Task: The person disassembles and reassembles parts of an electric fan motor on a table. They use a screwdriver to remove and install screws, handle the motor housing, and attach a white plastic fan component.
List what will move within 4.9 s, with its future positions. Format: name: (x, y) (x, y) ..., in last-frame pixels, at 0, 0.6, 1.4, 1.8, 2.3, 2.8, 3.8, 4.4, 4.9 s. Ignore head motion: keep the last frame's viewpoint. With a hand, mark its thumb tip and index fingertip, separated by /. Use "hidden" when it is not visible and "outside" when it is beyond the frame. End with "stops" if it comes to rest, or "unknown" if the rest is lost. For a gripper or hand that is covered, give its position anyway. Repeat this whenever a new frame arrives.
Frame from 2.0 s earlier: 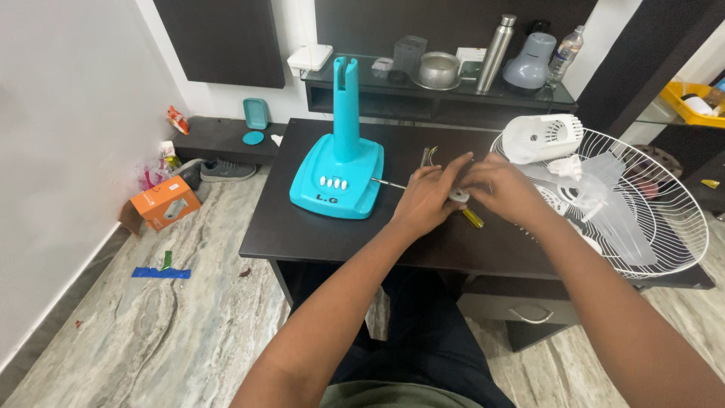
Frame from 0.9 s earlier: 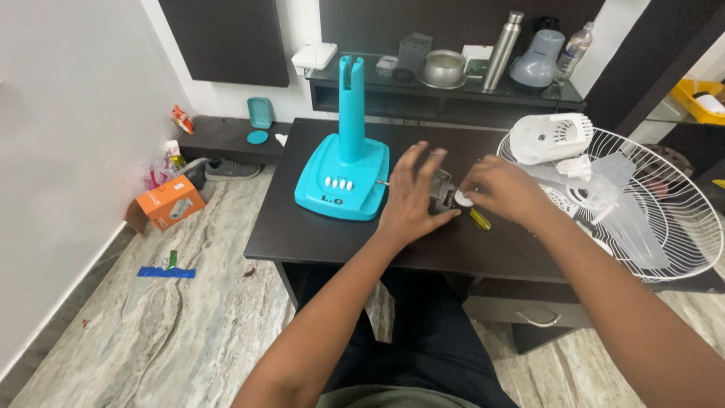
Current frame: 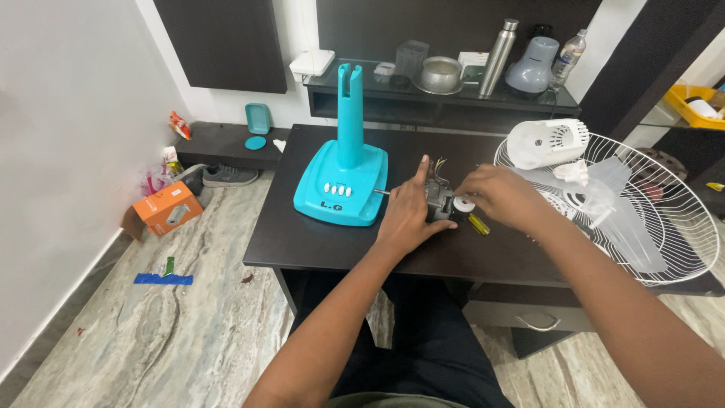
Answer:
left hand: (454, 229)/(421, 157) (457, 227)/(465, 178) (448, 225)/(457, 191) stops
right hand: (466, 201)/(458, 193) (478, 187)/(470, 177) (479, 199)/(475, 189) (477, 199)/(475, 192) (473, 203)/(472, 194) (468, 206)/(469, 201) (468, 208)/(466, 199) (470, 202)/(467, 197) (471, 201)/(468, 196)

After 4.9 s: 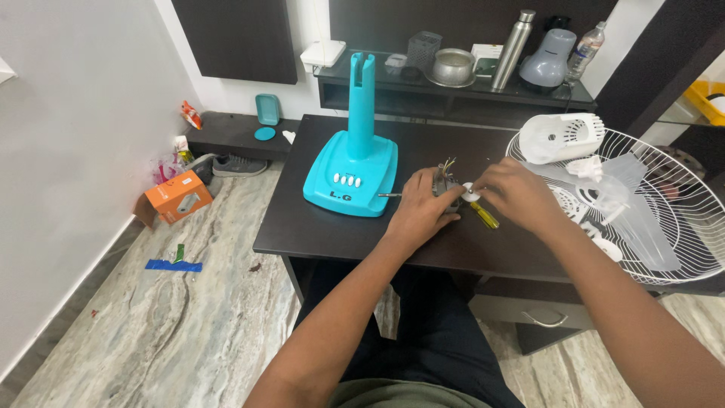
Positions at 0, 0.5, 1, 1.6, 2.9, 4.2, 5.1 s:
yellow-handled screwdriver: (485, 214) (485, 214) (485, 214) (505, 183) (496, 168) (503, 194) (494, 188)
right hand: (481, 194)/(478, 189) (476, 197)/(479, 192) (492, 197)/(493, 188) (507, 192)/(510, 184) (496, 162)/(504, 156) (479, 198)/(479, 189) (474, 192)/(482, 194)

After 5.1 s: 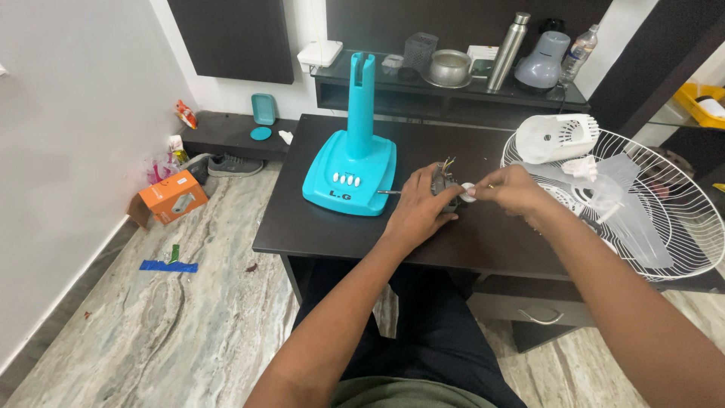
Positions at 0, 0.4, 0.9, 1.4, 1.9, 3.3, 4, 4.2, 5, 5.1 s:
yellow-handled screwdriver: (492, 187) (494, 184) (496, 181) (495, 184) hidden (496, 164) (489, 169) stops
right hand: (470, 192)/(478, 193) (472, 191)/(478, 194) (471, 192)/(477, 192) (479, 195)/(479, 189) (478, 194)/(474, 188) (504, 149)/(508, 138) (496, 157)/(501, 145) (496, 158)/(501, 145) (482, 165)/(502, 150) (479, 167)/(496, 148)

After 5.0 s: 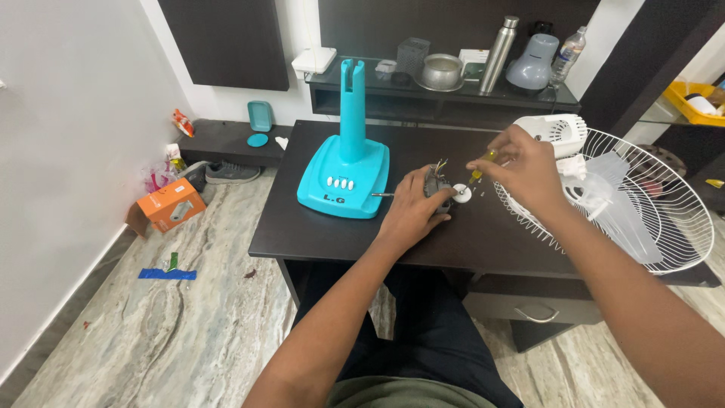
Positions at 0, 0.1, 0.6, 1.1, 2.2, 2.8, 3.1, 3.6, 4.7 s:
left hand: (446, 218)/(456, 191) (446, 218)/(455, 191) (447, 218)/(455, 192) (446, 219)/(456, 191) (446, 217)/(457, 191) (447, 217)/(456, 191) (447, 218)/(457, 191) (447, 219)/(457, 192) (461, 214)/(451, 188)
right hand: (474, 166)/(493, 151) (471, 167)/(487, 148) (480, 178)/(498, 173) (477, 183)/(490, 172) (477, 187)/(493, 178) (479, 186)/(491, 177) (484, 188)/(488, 177) (484, 192)/(484, 183) (478, 198)/(482, 186)

